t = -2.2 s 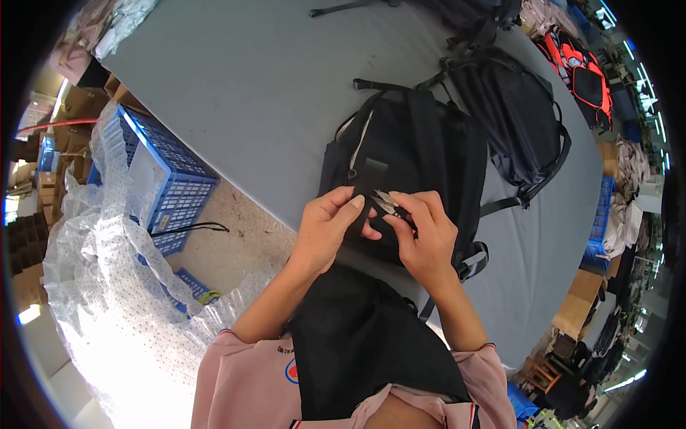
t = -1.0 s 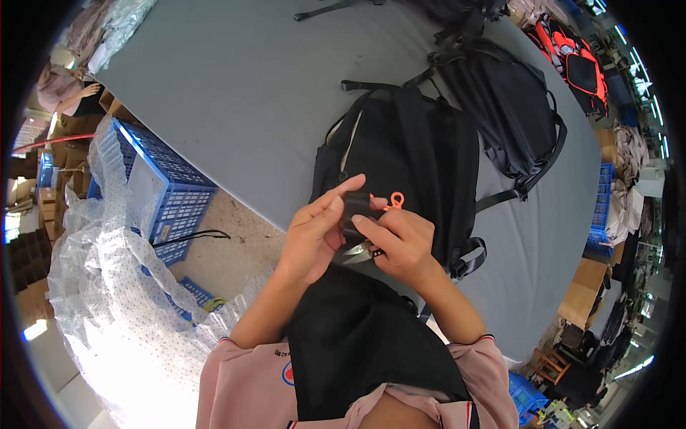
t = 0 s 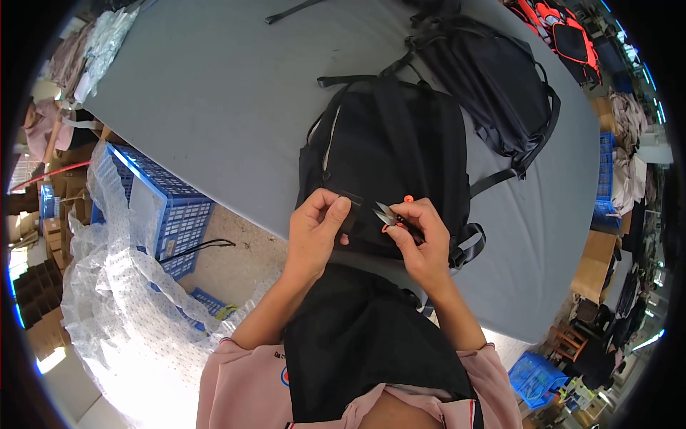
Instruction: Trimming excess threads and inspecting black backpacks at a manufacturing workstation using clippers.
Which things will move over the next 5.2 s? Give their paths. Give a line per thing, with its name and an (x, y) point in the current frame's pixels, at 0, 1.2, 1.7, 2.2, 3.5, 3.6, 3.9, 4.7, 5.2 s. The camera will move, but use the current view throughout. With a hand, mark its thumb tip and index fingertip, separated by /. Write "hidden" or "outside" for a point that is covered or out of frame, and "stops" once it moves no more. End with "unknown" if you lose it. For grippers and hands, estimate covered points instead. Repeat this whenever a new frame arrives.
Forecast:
thread clippers with orange cord: (394, 219) (402, 223) (402, 244) (391, 307) (430, 287) (432, 287) (425, 296) (426, 270) (411, 277)
black backpack: (385, 162) (380, 172) (383, 170) (409, 192) (433, 195) (430, 192) (430, 184) (431, 182) (427, 188)
left hand: (346, 199)/(346, 209) (265, 139)/(273, 137) (322, 221)/(329, 207) (400, 249)/(399, 229) (430, 249)/(421, 244) (429, 247)/(422, 243) (438, 242)/(428, 234) (430, 237)/(420, 234) (402, 254)/(403, 246)
right hand: (390, 227)/(396, 212) (396, 232)/(401, 221) (390, 231)/(394, 216) (383, 291)/(402, 279) (423, 271)/(427, 271) (424, 269)/(426, 269) (422, 280)/(417, 279) (412, 252)/(414, 261) (396, 261)/(398, 266)

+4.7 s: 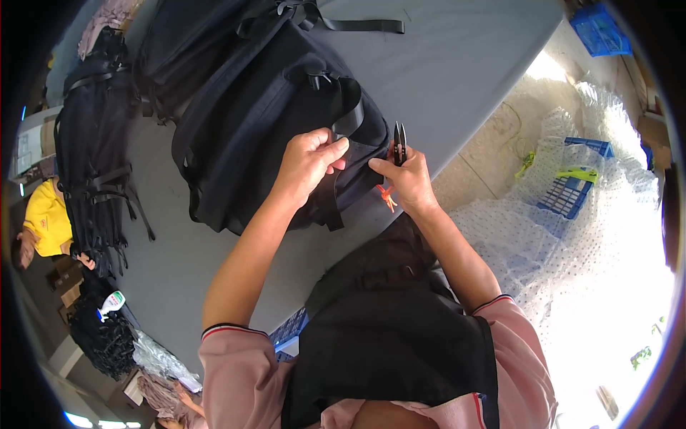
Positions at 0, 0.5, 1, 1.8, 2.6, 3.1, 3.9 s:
thread clippers with orange cord: (400, 146) (406, 165) (406, 126) (335, 55) (370, 72) (345, 58) (373, 83)
black backpack: (279, 131) (285, 138) (291, 153) (288, 148) (292, 156) (296, 162) (292, 157)
left hand: (346, 141)/(341, 153) (356, 187)/(350, 180) (295, 106)/(296, 91) (292, 56)/(280, 54) (309, 72)/(306, 82) (316, 72)/(307, 61) (313, 70)/(296, 58)
right hand: (369, 161)/(383, 159) (378, 180)/(387, 179) (382, 133)/(379, 136) (314, 62)/(329, 46) (350, 106)/(334, 91) (334, 82)/(333, 75) (380, 95)/(374, 69)

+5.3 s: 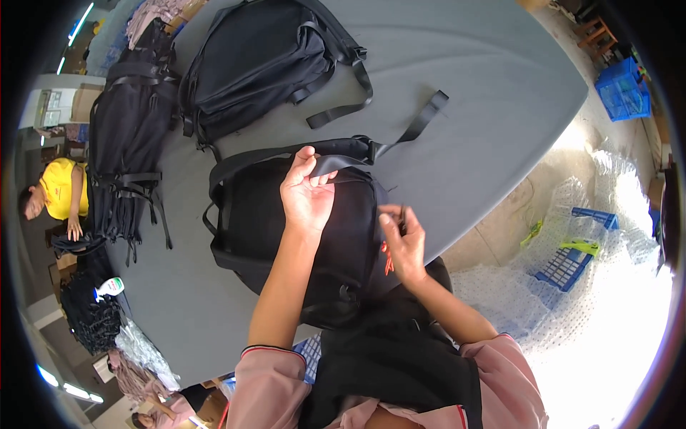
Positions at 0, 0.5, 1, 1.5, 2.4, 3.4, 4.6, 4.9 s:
thread clippers with orange cord: (402, 223) (392, 176) (398, 139) (352, 168) (333, 184) (314, 172) (356, 192) (371, 188)
black backpack: (300, 231) (301, 229) (296, 218) (280, 218) (268, 227) (285, 225) stops
left hand: (310, 158)/(311, 148) (292, 187)/(290, 174) (322, 210)/(315, 192) (340, 187)/(297, 184) (335, 215)/(284, 179) (327, 222)/(343, 207) (327, 224)/(323, 215) (332, 223)/(324, 213)
right hand: (381, 216)/(381, 212) (373, 184)/(367, 180) (372, 138)/(376, 139) (344, 183)/(351, 188) (347, 187)/(330, 175) (311, 201)/(297, 184) (363, 198)/(353, 179) (373, 194)/(363, 176)

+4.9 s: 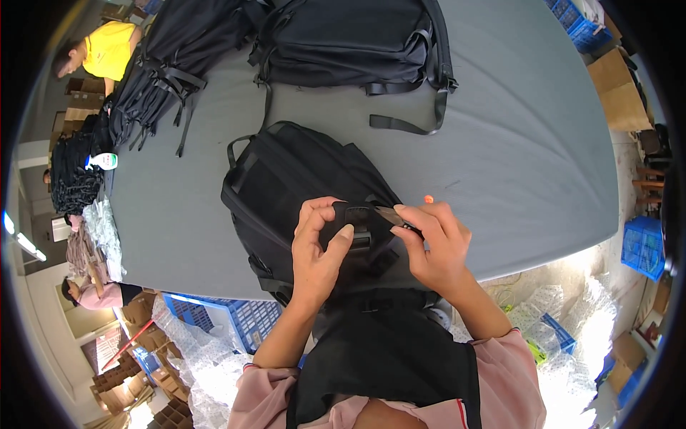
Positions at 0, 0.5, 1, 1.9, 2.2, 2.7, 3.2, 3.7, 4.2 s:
thread clippers with orange cord: (400, 221) (387, 218) (392, 227) (394, 225) (392, 227) (387, 218) (388, 223) (394, 229) (433, 270)
black backpack: (309, 204) (312, 204) (309, 204) (311, 206) (311, 205) (309, 204) (310, 203) (311, 204) (327, 212)
left hand: (349, 230)/(347, 217) (355, 228)/(350, 214) (358, 227)/(355, 211) (360, 229)/(358, 216) (357, 229)/(355, 218) (352, 231)/(356, 219) (352, 230)/(356, 221) (353, 234)/(355, 224) (299, 237)/(290, 245)
right hand: (398, 225)/(400, 209) (387, 226)/(390, 208) (390, 233)/(394, 216) (394, 229)/(400, 215) (391, 233)/(397, 219) (412, 226)/(398, 212) (397, 228)/(395, 215) (391, 232)/(393, 220) (415, 269)/(416, 263)

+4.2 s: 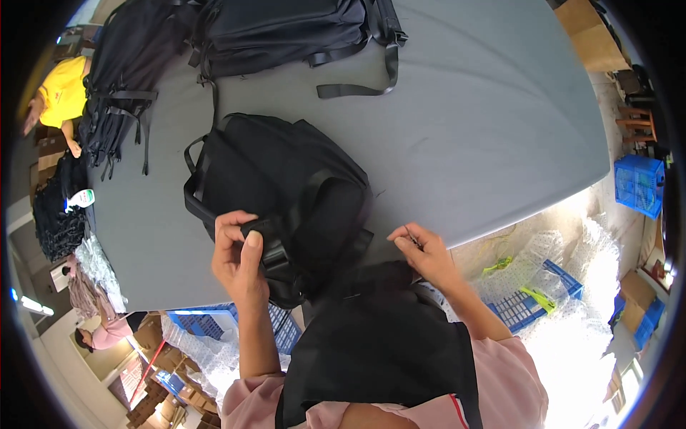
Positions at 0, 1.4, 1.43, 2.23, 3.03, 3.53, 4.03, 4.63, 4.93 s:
thread clippers with orange cord: (415, 240) (394, 198) (391, 198) (379, 231) (404, 194) (386, 210) (386, 213) (389, 197) (375, 198)
left hand: (257, 233)/(251, 243) (344, 186)/(354, 185) (345, 187)/(354, 186) (343, 196)/(353, 181) (343, 208)/(349, 174) (339, 203)/(342, 170) (335, 204)/(330, 165) (331, 191)/(321, 168) (323, 189)/(330, 177)
right hand: (395, 242)/(396, 235) (388, 205)/(395, 187) (387, 204)/(394, 187) (375, 209)/(363, 201) (380, 200)/(381, 200) (380, 215)/(384, 198) (383, 215)/(388, 201) (366, 200)/(377, 185) (352, 211)/(367, 186)

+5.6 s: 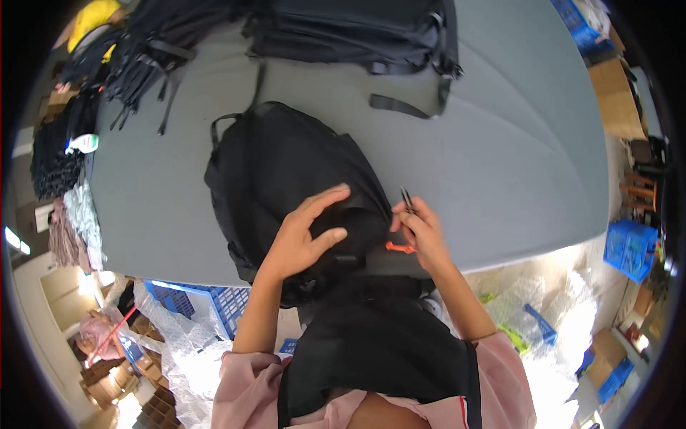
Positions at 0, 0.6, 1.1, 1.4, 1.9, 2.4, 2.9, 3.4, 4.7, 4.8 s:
thread clippers with orange cord: (409, 206) (378, 180) (327, 189) (325, 178) (340, 162) (343, 159) (328, 152) (315, 153) (495, 231) (510, 186)
black backpack: (295, 195) (264, 198) (230, 204) (240, 203) (239, 190) (219, 183) (82, 47) (139, 30) stops
black backpack: (354, 24) (354, 24) (354, 24) (354, 24) (354, 24) (354, 24) (354, 24) (354, 24) (353, 188) (341, 183)
left hand: (335, 226)/(338, 197) (218, 246)/(209, 231) (199, 280)/(204, 255) (195, 278)/(200, 252) (164, 260)/(162, 221) (111, 205)/(130, 196) unknown
right hand: (401, 212)/(396, 210) (358, 197)/(360, 187) (302, 205)/(304, 186) (300, 192)/(303, 175) (317, 178)/(325, 164) (328, 163)/(325, 164) (314, 159)/(313, 160) (302, 150)/(302, 156) (473, 231)/(468, 228) (479, 193)/(475, 195)

